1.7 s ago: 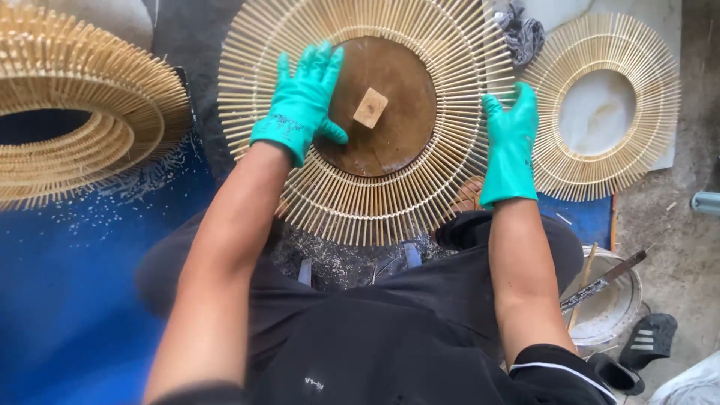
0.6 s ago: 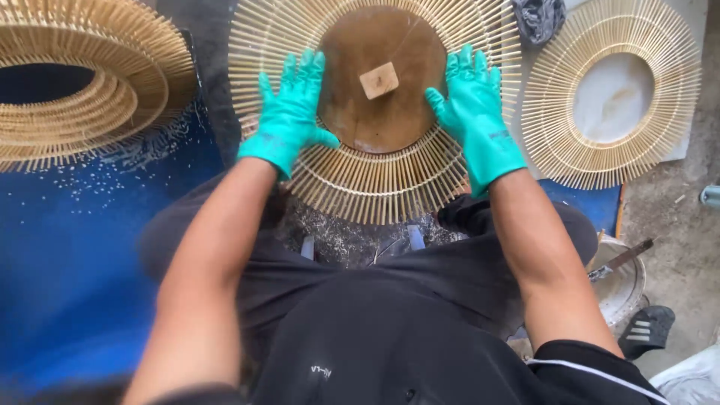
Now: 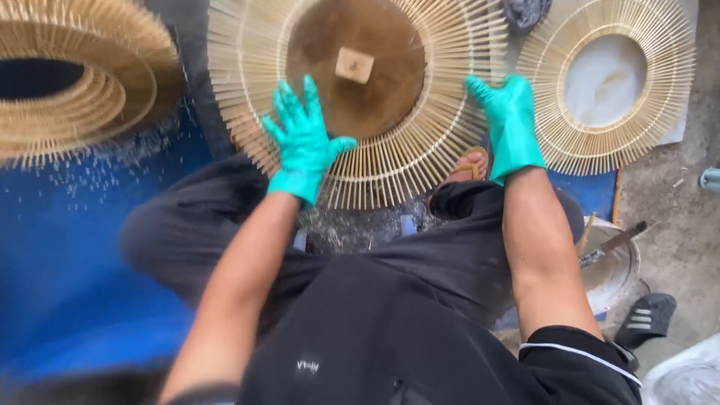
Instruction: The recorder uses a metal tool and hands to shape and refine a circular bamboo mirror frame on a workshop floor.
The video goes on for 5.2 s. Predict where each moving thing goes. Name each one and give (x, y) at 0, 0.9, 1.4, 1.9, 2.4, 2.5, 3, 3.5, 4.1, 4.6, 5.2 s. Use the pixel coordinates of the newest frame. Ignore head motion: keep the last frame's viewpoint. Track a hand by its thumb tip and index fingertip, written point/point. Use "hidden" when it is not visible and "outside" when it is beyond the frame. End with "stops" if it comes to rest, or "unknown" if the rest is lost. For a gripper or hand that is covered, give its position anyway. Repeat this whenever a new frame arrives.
round bamboo frame with wooden center disc: (356, 68) (351, 61) (348, 62) (356, 59) (358, 51) (357, 46) outside outside (355, 76) (365, 78) (366, 58)
left hand: (357, 146)/(302, 80) (343, 136)/(291, 67) (351, 133)/(301, 84) (363, 116)/(321, 58) (377, 35)/(350, 21) (369, 31)/(347, 20) (416, 83)/(366, 89) (72, 14)/outside (216, 109)/(245, 105) (240, 111)/(252, 106) (367, 115)/(340, 61)
right hand: (465, 85)/(482, 87) (409, 104)/(418, 21) (458, 87)/(483, 45) (530, 37)/(569, 5) (567, 21)/outside (573, 21)/outside (506, 26)/(498, 10) (523, 23)/(510, 20) (495, 46)/(494, 48) (507, 43)/(508, 46) (650, 195)/(665, 192)

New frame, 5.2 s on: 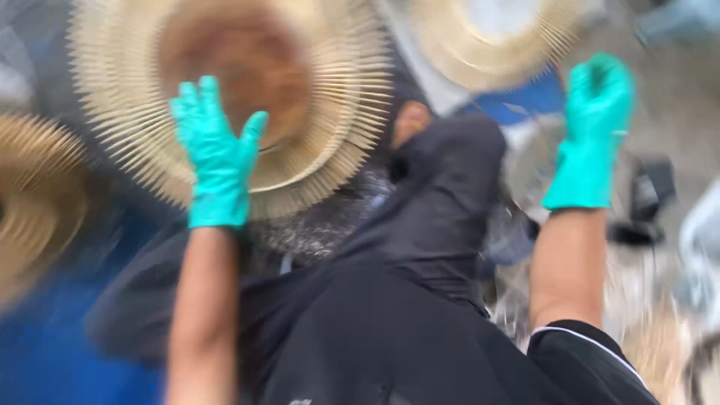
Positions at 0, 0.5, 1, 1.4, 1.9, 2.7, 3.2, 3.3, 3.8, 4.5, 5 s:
round bamboo frame with wooden center disc: (234, 70) (234, 69) (228, 65) (223, 63) (223, 63) (236, 62) (240, 71) (241, 79) (235, 67) (236, 56) (235, 56)
long dark metal blade: (578, 146) (586, 142) outside (295, 47) (381, 16) (424, 16) (445, 46) (410, 70) (417, 63) (447, 9) (432, 10)
thin flat bamboo stick: hidden (562, 143) (480, 10) (288, 82) (322, 54) (392, 31) (341, 54) (313, 95) (322, 88) (401, 27) (392, 23)
left hand: (264, 124)/(205, 84) (287, 125)/(256, 79) (280, 127)/(251, 80) (235, 69)/(253, 76) (251, 72)/(248, 52) (275, 104)/(223, 46) (272, 110)/(224, 58) (272, 114)/(228, 61) (265, 112)/(221, 54) (268, 118)/(209, 57) (264, 120)/(212, 56)
right hand: (579, 72)/(593, 61) (557, 156)/(551, 156) (497, 9)/outside (321, 77)/(327, 62) (360, 37)/(357, 21) (406, 29)/(415, 31) (410, 32)/(402, 32) (380, 61)/(374, 59) (372, 60)/(367, 59) (418, 19)/(430, 19) (407, 21)/(421, 23)

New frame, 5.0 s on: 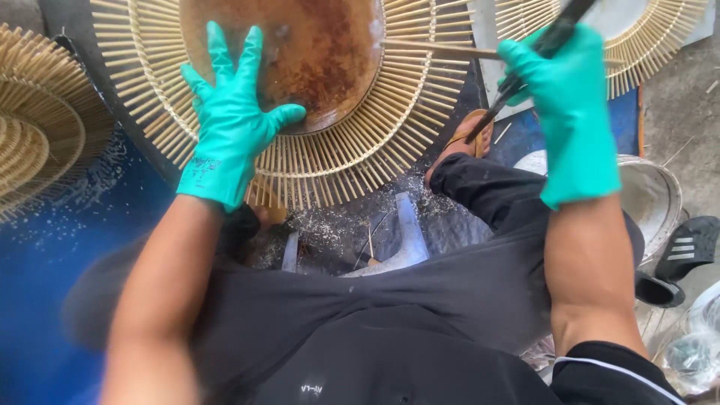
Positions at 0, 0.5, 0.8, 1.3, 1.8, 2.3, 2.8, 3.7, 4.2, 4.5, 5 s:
long dark metal blade: (548, 45) (543, 45) (558, 31) (539, 40) (527, 27) (527, 76) (434, 180) (455, 196) (459, 171) (442, 208) (444, 193)
thin flat bamboo stick: (495, 54) (449, 41) (506, 42) (495, 55) (483, 42) (489, 44) (421, 150) (411, 151) (426, 141) (406, 175) (412, 154)
left hand: (300, 118)/(254, 31) (287, 122)/(253, 37) (293, 116)/(246, 31) (280, 121)/(249, 34) (289, 117)/(237, 31) (286, 108)/(234, 24) (291, 110)/(235, 22) (286, 111)/(233, 22) (284, 106)/(232, 11) (291, 108)/(235, 22) (288, 102)/(239, 18)
right hand: (506, 45)/(521, 51) (489, 33)/(505, 34) (514, 32)/(536, 36) (501, 44)/(520, 45) (490, 33)/(509, 28) (521, 40)/(521, 44) (461, 162)/(435, 157) (462, 160)/(440, 167) (462, 138)/(451, 122) (452, 180)/(444, 162) (455, 160)/(439, 159)

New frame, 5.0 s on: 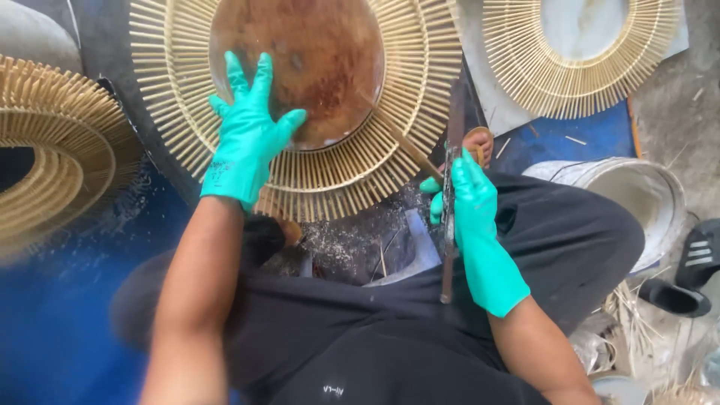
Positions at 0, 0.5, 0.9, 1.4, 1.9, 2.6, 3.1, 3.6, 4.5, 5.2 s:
round bamboo frame with wooden center disc: (297, 61) (298, 60) (296, 60) (295, 67) (304, 75) (298, 74) (301, 90) (290, 92) (299, 61) (295, 59)
long dark metal blade: (451, 191) (453, 171) (448, 200) (525, 125) (498, 86) (501, 87) (525, 104) (483, 104) (506, 66) (461, 206)
thin flat bamboo stick: (419, 158) (415, 160) (412, 163) (480, 128) (463, 85) (468, 87) (504, 98) (422, 84) (475, 73) (433, 151)
left hand: (305, 119)/(264, 49) (301, 126)/(265, 52) (307, 125)/(268, 57) (301, 129)/(266, 64) (299, 123)/(273, 54) (303, 117)/(268, 58) (301, 117)/(269, 74) (302, 119)/(270, 79) (307, 117)/(266, 53) (313, 112)/(261, 53)
right hand: (458, 159)/(443, 162) (457, 147)/(442, 143) (449, 172)/(433, 176) (494, 127)/(506, 116) (472, 87)/(483, 86) (476, 87)/(488, 81) (507, 106)/(522, 98) (447, 105)/(463, 84) (476, 67)/(490, 74) (454, 165)/(442, 169)

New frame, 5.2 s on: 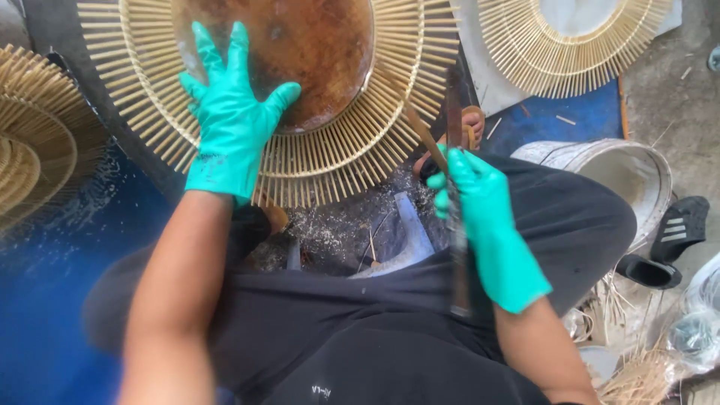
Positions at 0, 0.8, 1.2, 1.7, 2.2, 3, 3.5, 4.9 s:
long dark metal blade: (457, 197) (453, 171) (534, 50) (501, 86) (444, 191) (439, 162) (425, 221) (515, 86)
thin flat bamboo stick: (428, 137) (413, 133) (509, 56) (480, 44) (413, 161) (413, 150) (397, 182) (479, 94)
left hand: (296, 94)/(233, 24) (288, 92)/(248, 25) (289, 95)/(241, 16) (287, 94)/(244, 12) (284, 92)/(243, 11) (291, 99)/(252, 17) (296, 94)/(246, 16) (292, 93)/(241, 9)
right hand: (451, 153)/(437, 157) (444, 141)/(433, 132) (503, 51)/(517, 61) (489, 57)/(491, 68) (444, 156)/(428, 144) (441, 144)/(428, 129) (429, 178)/(417, 165) (484, 87)/(506, 68)

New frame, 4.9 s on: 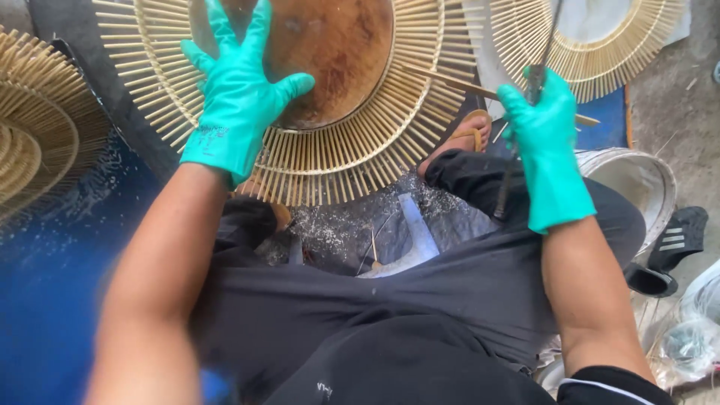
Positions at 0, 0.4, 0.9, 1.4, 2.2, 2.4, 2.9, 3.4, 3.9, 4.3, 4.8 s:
round bamboo frame with wooden center disc: (291, 28) (295, 43) (292, 39) (292, 32) (292, 29) (291, 27) (294, 28) (293, 38) (295, 25) stops
long dark metal blade: (532, 90) (510, 80) (522, 117) (517, 84) (529, 80) (529, 62) (515, 76) (442, 232) (561, 94) (513, 68) (530, 59)
thin flat bamboo stick: (495, 97) (480, 80) (481, 114) (489, 95) (499, 87) (501, 70) (487, 79) (420, 201) (518, 92) (486, 78) (504, 65)
left hand: (307, 89)/(259, 2) (312, 80)/(273, 7) (314, 82)/(258, 12) (311, 84)/(255, 4) (299, 89)/(261, 6) (303, 86)/(255, 1) (306, 86)/(259, 1) (319, 88)/(244, 15) (312, 91)/(259, 8) (309, 91)/(255, 2) (308, 97)/(257, 10)
right hand: (501, 90)/(523, 71) (487, 74)/(504, 55) (497, 113)/(508, 99) (496, 87)/(508, 68) (507, 79)/(522, 59) (504, 66)/(518, 49) (497, 71)/(504, 61) (439, 194)/(416, 191) (523, 91)/(542, 77) (489, 73)/(501, 66) (506, 56)/(514, 60)

